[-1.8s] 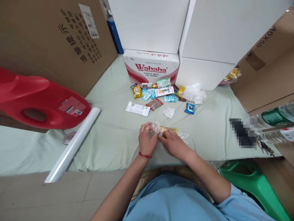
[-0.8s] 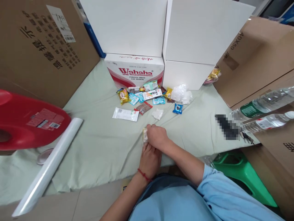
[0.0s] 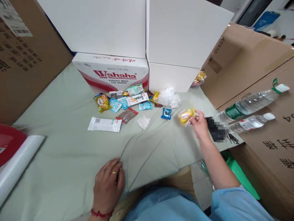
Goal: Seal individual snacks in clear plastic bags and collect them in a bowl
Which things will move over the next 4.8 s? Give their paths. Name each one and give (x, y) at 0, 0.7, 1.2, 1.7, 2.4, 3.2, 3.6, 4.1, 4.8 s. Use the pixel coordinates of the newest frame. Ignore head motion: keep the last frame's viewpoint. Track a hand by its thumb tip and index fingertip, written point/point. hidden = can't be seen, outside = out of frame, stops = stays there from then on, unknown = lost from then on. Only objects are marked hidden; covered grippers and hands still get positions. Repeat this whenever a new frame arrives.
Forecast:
yellow snack wrapped in clear plastic: (187, 117) (182, 97) stops
clear plastic bag: (144, 122) (144, 122) (138, 125) (129, 136) (134, 153) (144, 155) (141, 155) (148, 155) (136, 158)
left hand: (120, 169)/(123, 164) (120, 168)/(123, 163) (111, 176)/(116, 171) (107, 163)/(120, 160) (132, 161)/(135, 161) (116, 164)/(117, 168) (137, 159)/(138, 162) (131, 163)/(130, 165) (119, 159)/(119, 163)
right hand: (189, 116)/(193, 111) (188, 97)/(190, 95) (144, 123)/(145, 123) (137, 137)/(140, 138) (143, 155)/(148, 156) (157, 157)/(159, 160) (153, 167)/(151, 165) (154, 147)/(157, 147) (149, 156)/(149, 156)

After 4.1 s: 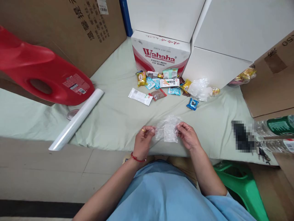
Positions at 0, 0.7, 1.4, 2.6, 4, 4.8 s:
clear plastic bag: (170, 129) (161, 127) (164, 123) (167, 130) (154, 115) (161, 125)
left hand: (155, 129)/(154, 132) (148, 122)/(146, 126) (147, 123)/(138, 120) (145, 132)/(143, 134) (142, 127)/(139, 127) (138, 122)/(135, 123)
right hand: (176, 125)/(177, 128) (171, 130)/(170, 130) (184, 121)/(182, 123) (193, 123)/(191, 124) (166, 121)/(172, 117) (184, 129)/(187, 129)

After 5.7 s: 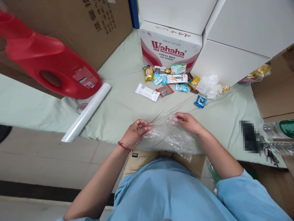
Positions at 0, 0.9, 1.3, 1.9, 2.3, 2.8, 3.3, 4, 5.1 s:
clear plastic bag: (172, 135) (158, 132) (169, 142) (171, 127) (167, 123) (166, 121) (165, 126) (164, 130) (180, 112)
left hand: (150, 129)/(146, 126) (142, 129)/(143, 131) (163, 118)/(165, 127) (152, 114)/(154, 121) (150, 117)/(153, 123) (149, 120)/(145, 120) (149, 117)/(148, 116) (141, 139)/(131, 109) (170, 88)/(171, 97)
right hand: (172, 121)/(172, 121) (159, 123)/(160, 126) (173, 131)/(173, 133) (191, 122)/(192, 124) (181, 108)/(182, 109) (187, 115)/(184, 116) (184, 119)/(180, 114) (185, 122)/(180, 116) (180, 125)/(177, 118)

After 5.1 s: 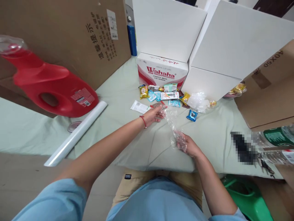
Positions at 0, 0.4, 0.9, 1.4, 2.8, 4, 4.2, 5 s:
clear plastic bag: (175, 126) (188, 129) (187, 143) (169, 143) (160, 146) (164, 138) (165, 143) (163, 144)
left hand: (164, 105)/(165, 112) (176, 118)/(174, 118) (176, 125)/(177, 138) (160, 125)/(155, 128) (139, 131)/(134, 130) (151, 150)/(152, 131) (146, 159)/(150, 133) (145, 159)/(152, 132)
right hand: (175, 139)/(172, 132) (176, 138)/(173, 131) (172, 146)/(165, 138) (188, 157)/(183, 158) (179, 120)/(180, 123) (183, 154)/(177, 149) (195, 139)/(189, 138) (188, 102)/(189, 99)

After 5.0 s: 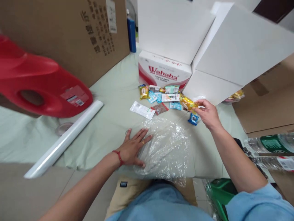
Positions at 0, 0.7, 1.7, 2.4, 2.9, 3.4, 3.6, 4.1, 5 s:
clear plastic bag: (164, 149) (164, 149) (158, 149) (157, 137) (153, 142) (156, 147) (160, 146) (170, 143) (155, 139)
yellow snack packet: (188, 104) (166, 141) (160, 146) (160, 146) (157, 143) (159, 146) (160, 146) (167, 142) (154, 139)
left hand: (145, 165)/(153, 136) (146, 160)/(148, 138) (130, 172)/(137, 169) (127, 144)/(129, 139) (156, 150)/(160, 146) (130, 138)/(130, 134) (144, 147)/(142, 150) (163, 155)/(168, 144) (140, 159)/(144, 154)
right hand: (193, 107)/(193, 103) (171, 146)/(166, 136) (181, 173)/(176, 168) (175, 127)/(174, 120) (162, 146)/(155, 141) (163, 154)/(152, 149) (161, 155)/(152, 150) (180, 142)/(174, 136) (142, 153)/(150, 142)

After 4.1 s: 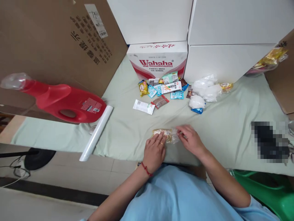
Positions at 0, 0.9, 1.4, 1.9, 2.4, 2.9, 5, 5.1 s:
clear plastic bag: (166, 136) (153, 133) (166, 133) (191, 129) (225, 95) stops
yellow snack packet: (163, 135) (153, 133) (166, 133) (192, 129) (225, 95) stops
folded clear plastic bag: (197, 102) (197, 102) (197, 102) (197, 102) (197, 102) (195, 100) (160, 128) (157, 127)
left hand: (163, 147)/(167, 136) (139, 151)/(142, 147) unknown
right hand: (177, 134)/(172, 129) (144, 145)/(151, 135) (169, 132)/(167, 132) (199, 129)/(196, 125) (232, 91)/(233, 94) (199, 101)/(199, 101) (215, 82)/(212, 84) (212, 87)/(209, 87)

